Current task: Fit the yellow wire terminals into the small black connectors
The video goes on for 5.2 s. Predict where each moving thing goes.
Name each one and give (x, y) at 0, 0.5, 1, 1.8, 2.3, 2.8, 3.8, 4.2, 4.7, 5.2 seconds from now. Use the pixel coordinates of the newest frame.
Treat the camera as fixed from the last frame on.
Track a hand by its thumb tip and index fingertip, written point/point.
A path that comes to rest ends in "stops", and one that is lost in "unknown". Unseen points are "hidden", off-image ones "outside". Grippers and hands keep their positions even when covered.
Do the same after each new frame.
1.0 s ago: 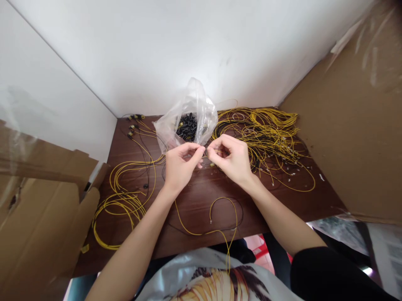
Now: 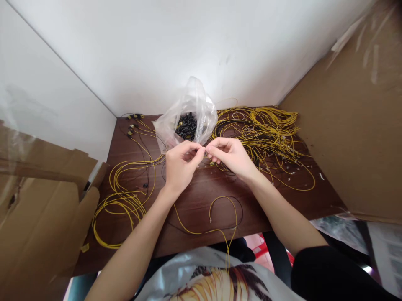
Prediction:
left hand: (204, 150)/(205, 153) (205, 148)/(205, 145) (206, 149)/(205, 144) (205, 153)/(208, 146) (205, 153)/(209, 147) (204, 152)/(208, 149) (204, 152)/(207, 151) (204, 153)/(205, 151) (202, 152)/(202, 151) (202, 152)/(201, 151)

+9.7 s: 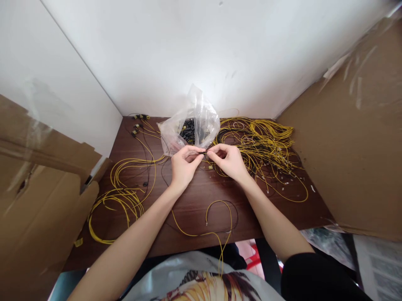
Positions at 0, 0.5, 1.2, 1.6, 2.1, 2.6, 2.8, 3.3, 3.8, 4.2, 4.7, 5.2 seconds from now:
small black connector: (204, 153) (204, 154) (205, 151) (203, 151) (203, 151) (202, 151) (202, 151) (202, 151) (202, 151) (220, 136) (229, 134) (204, 149)
yellow and black wire pair: (198, 235) (198, 235) (197, 234) (196, 235) (196, 234) (196, 235) (196, 234) (196, 235) (196, 235) (195, 237) (194, 237) (189, 243)
left hand: (205, 156)/(203, 152) (205, 156)/(204, 153) (205, 152)/(202, 148) (202, 151)/(203, 150) (200, 149)/(202, 148) (198, 149)/(200, 149) (197, 148)/(198, 148) (193, 146)/(194, 146) (181, 138)/(182, 138) (198, 145)/(199, 142) (212, 164)/(214, 157) (203, 155)/(206, 147)
right hand: (208, 153)/(207, 155) (207, 154)/(206, 157) (206, 153)/(207, 152) (204, 155)/(202, 150) (206, 155)/(204, 154) (205, 155)/(203, 153) (204, 155)/(202, 152) (204, 155)/(202, 153) (204, 155)/(202, 153) (218, 141)/(218, 135) (229, 134)/(231, 134) (203, 152)/(202, 153)

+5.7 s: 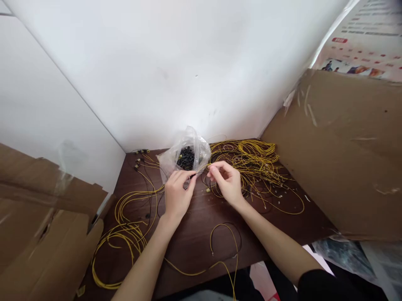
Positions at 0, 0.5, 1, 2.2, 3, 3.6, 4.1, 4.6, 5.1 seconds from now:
small black connector: (194, 175) (194, 176) (193, 174) (197, 178) (199, 178) (190, 172) (201, 176) stops
yellow and black wire pair: (193, 274) (174, 268) (191, 279) (197, 280) (197, 279) (204, 253) (201, 256) (200, 256) (208, 238)
left hand: (196, 178)/(198, 175) (196, 177)/(196, 175) (192, 176)/(194, 174) (200, 182)/(199, 174) (198, 178)/(202, 177) (194, 173)/(194, 172) (203, 178)/(203, 178) (206, 181)/(207, 183) (204, 181)/(205, 182)

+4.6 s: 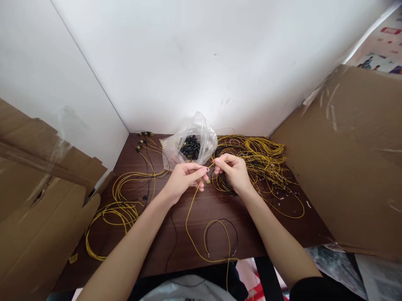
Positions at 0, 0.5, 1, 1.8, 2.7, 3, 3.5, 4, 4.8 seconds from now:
small black connector: (207, 169) (205, 168) (204, 168) (205, 167) (204, 165) (186, 152) (205, 165) (209, 169) (208, 167)
yellow and black wire pair: (193, 242) (203, 227) (202, 222) (213, 220) (209, 196) (199, 184) (202, 183) stops
left hand: (209, 171)/(209, 173) (207, 170)/(207, 172) (205, 168)/(207, 171) (208, 168)/(208, 172) (205, 165)/(206, 167) (188, 153)/(189, 154) (205, 169)/(206, 166) (211, 172)/(210, 172) (210, 170)/(209, 168)
right hand: (214, 159)/(215, 165) (227, 151)/(228, 161) (248, 142)/(242, 144) (209, 164)/(209, 165) (237, 146)/(237, 146) (249, 146)/(265, 142) (211, 162)/(208, 164) (223, 156)/(222, 163) (216, 162)/(213, 161)

